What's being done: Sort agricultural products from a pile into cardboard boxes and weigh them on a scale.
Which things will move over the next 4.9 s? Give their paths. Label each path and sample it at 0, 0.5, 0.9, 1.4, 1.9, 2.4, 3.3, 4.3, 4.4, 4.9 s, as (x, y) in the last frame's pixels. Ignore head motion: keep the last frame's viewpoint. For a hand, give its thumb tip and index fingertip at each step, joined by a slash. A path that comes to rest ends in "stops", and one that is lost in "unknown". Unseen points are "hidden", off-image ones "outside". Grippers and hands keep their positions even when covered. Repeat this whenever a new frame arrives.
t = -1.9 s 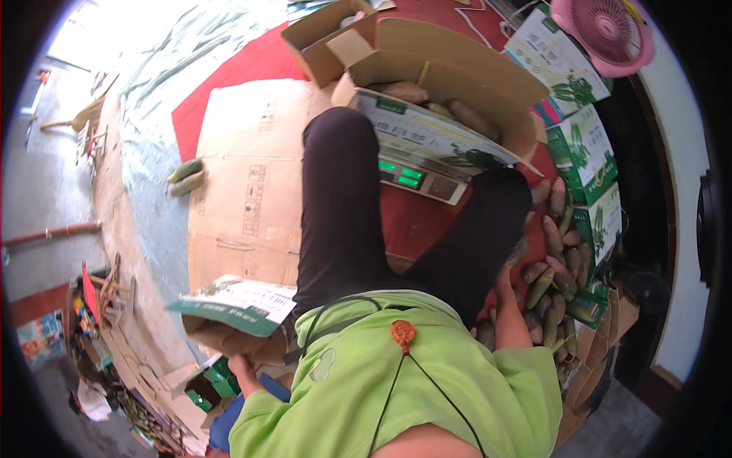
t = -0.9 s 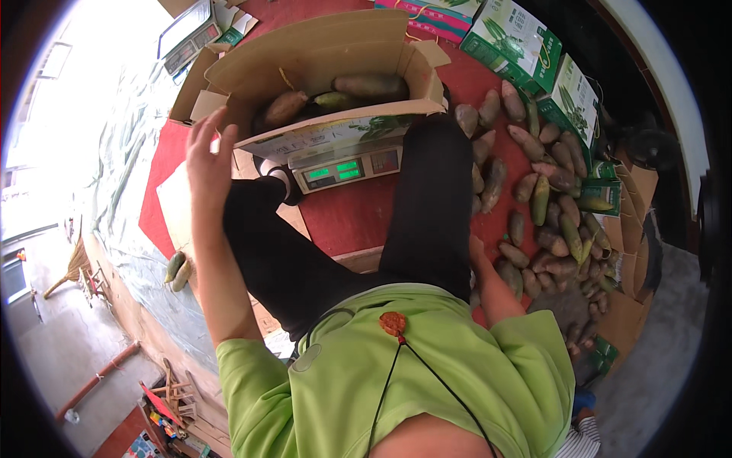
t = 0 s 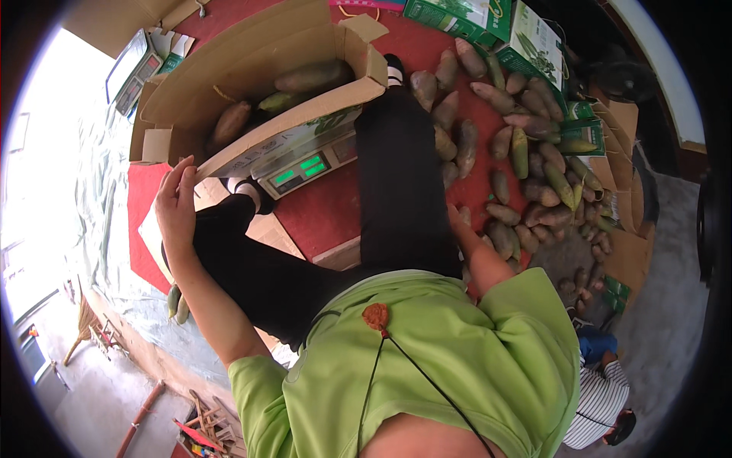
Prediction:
printed carton with open brown flaps: (269, 105) (269, 105) (269, 105) (269, 105) (269, 105) (269, 105) (261, 92) (275, 97) (273, 97) (275, 108)
left hand: (189, 168)/(190, 160) (181, 168)/(185, 159) (175, 164)/(182, 155) (173, 161)/(182, 154) (181, 165)/(186, 157) (176, 163)/(176, 155) (224, 169)/(217, 147) (181, 148)/(188, 153) stops
right hand: (427, 217)/(432, 215) (421, 214)/(422, 211) (420, 218)/(418, 214) (427, 212)/(426, 208) (434, 157)/(443, 140) (432, 147)/(440, 124) outside (403, 52)/(388, 52) (403, 51)/(387, 51) (399, 30)/(387, 32)

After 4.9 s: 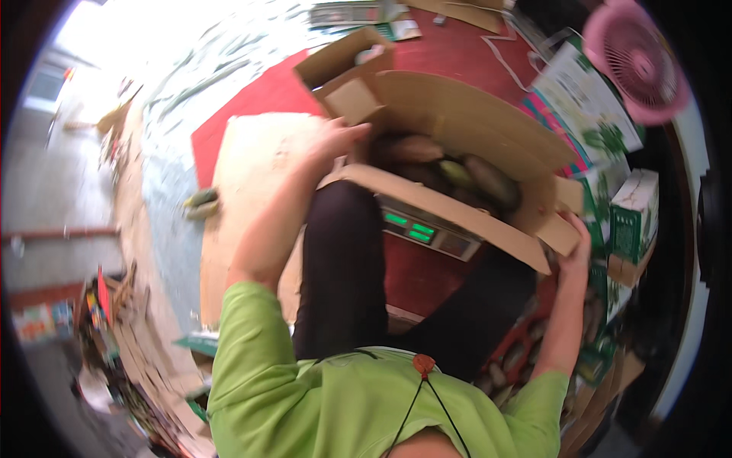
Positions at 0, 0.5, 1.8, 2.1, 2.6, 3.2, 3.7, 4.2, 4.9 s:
printed carton with open brown flaps: (446, 172) (370, 129) (226, 336) (257, 365) hidden hidden hidden hidden hidden
green and white carton with taped-down flaps: (633, 218) (633, 218) (633, 218) (633, 218) (633, 218) (633, 218) (638, 204) (631, 213) (609, 218)
left hand: (366, 125)/(357, 133) (260, 114)/(261, 124) (164, 252)/(161, 240) (184, 210)/(180, 192) (441, 201)/(470, 178) (438, 237)/(450, 216) (437, 237)/(445, 216) (441, 240)/(450, 217) (438, 232)/(453, 210)
right hand: (571, 214)/(562, 204) (557, 114)/(527, 114) (222, 280)/(223, 248) (266, 210)/(268, 172) (564, 235)/(565, 224) (567, 258)/(566, 257) (624, 239)/(624, 256) (611, 240)/(609, 238) (620, 234)/(612, 226)

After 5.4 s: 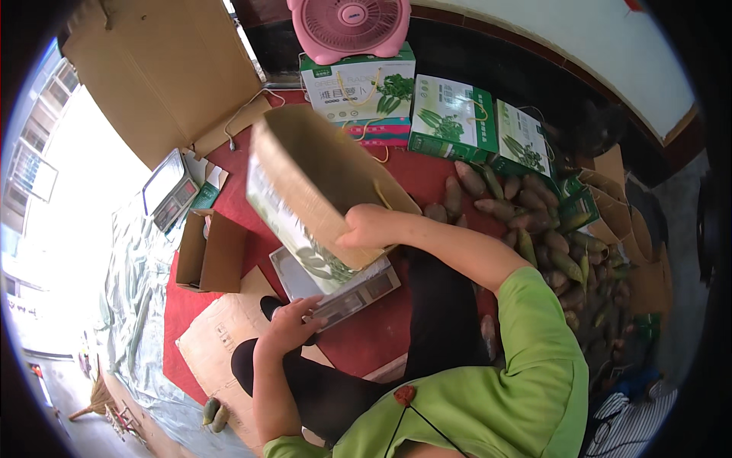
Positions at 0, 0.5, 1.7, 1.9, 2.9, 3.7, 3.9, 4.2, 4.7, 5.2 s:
green and white carton with taped-down flaps: (320, 195) (305, 257) (298, 258) (303, 256) (303, 260) (313, 259) (316, 257) (316, 255) (304, 264) (310, 254)
long brownish radish: (513, 299) (513, 299) (513, 299) (513, 299) (513, 299) (494, 288) (489, 293) (490, 252) (347, 230) hidden
left hand: (322, 321)/(319, 296) (318, 311)/(316, 286) (285, 303)/(291, 292) (289, 300)/(296, 290) (292, 301)/(297, 293) (299, 303)/(302, 297) (303, 302)/(306, 297) (307, 300)/(310, 294) (307, 294)/(311, 288) (306, 293)/(308, 286)
right hand: (345, 245)/(357, 237) (362, 274)/(363, 263) (444, 329)/(442, 326) (452, 330)/(451, 328) (486, 320)/(504, 318) (478, 310)/(492, 314) (484, 304)/(482, 311) (479, 278)/(477, 270) (345, 256)/(336, 225) (331, 262)/(323, 249)

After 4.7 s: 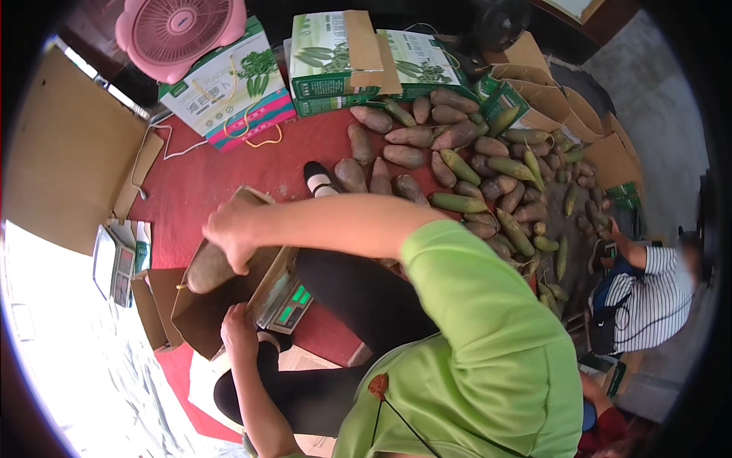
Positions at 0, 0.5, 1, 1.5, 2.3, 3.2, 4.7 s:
green and white carton with taped-down flaps: (229, 286) (230, 275) (232, 271) stops
green radish: hidden hidden hidden (470, 216) (468, 216) (446, 211) hidden
right hand: (250, 266)/(232, 239) (257, 269)/(245, 260) (302, 207)/(296, 199) (433, 258)/(431, 253) (478, 211)/(492, 209) (452, 199)/(453, 202) (317, 212)/(312, 203)

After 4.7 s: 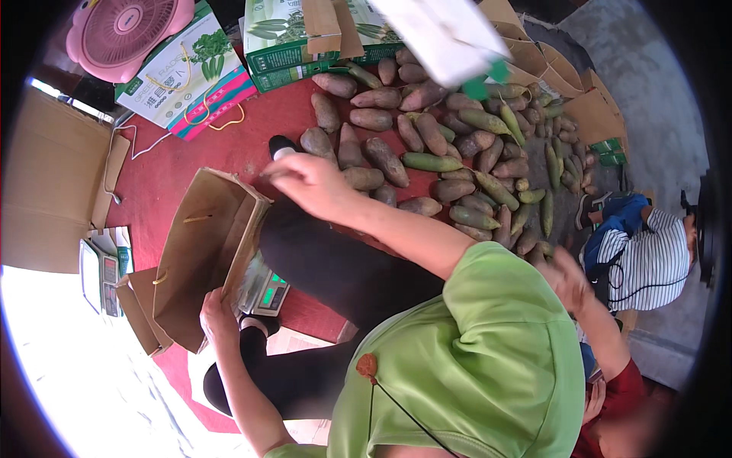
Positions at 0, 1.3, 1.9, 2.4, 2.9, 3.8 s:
green-brown radish: (474, 216) (474, 216) (479, 205) (478, 200) (395, 116) (218, 264)
right hand: (280, 184)/(274, 175) (450, 220)/(451, 207) (459, 222)/(458, 214) (464, 208)/(473, 187) (413, 122)/(430, 86) (249, 200)/(242, 179)

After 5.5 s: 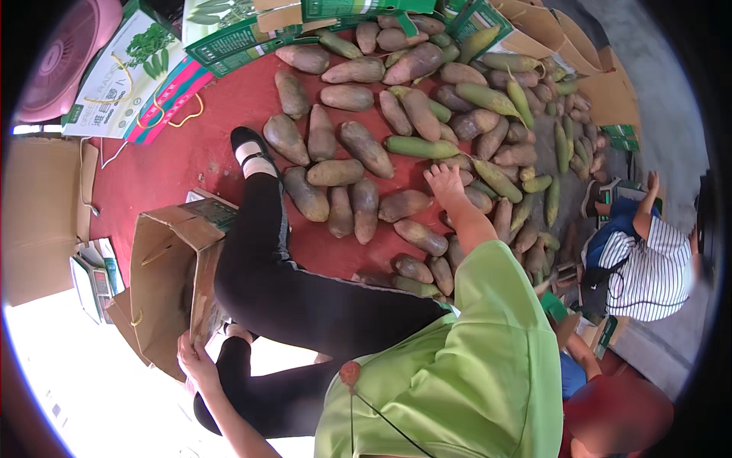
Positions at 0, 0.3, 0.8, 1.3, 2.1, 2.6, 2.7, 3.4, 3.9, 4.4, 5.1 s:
plump reddish-brown radish: (451, 180) (448, 178) (444, 175) (355, 143) (185, 263) stops
left hand: (195, 343)/(191, 332) (196, 342)/(194, 332) (200, 336)/(198, 329) (203, 332)/(202, 324) (203, 330)/(204, 321) (197, 331)/(196, 321) (197, 331)/(194, 321) (195, 331)/(191, 320) (192, 335)/(186, 323) (192, 336)/(185, 327) (198, 334)/(193, 324)
right hand: (436, 188)/(427, 172) (435, 183)/(429, 172) (441, 189)/(431, 166) (348, 166)/(361, 122) (161, 263)/(142, 241) (370, 239)/(368, 230) (378, 247)/(377, 239) (402, 220)/(400, 214) (470, 177)/(472, 166) (484, 184)/(480, 165) (489, 190)/(482, 172)

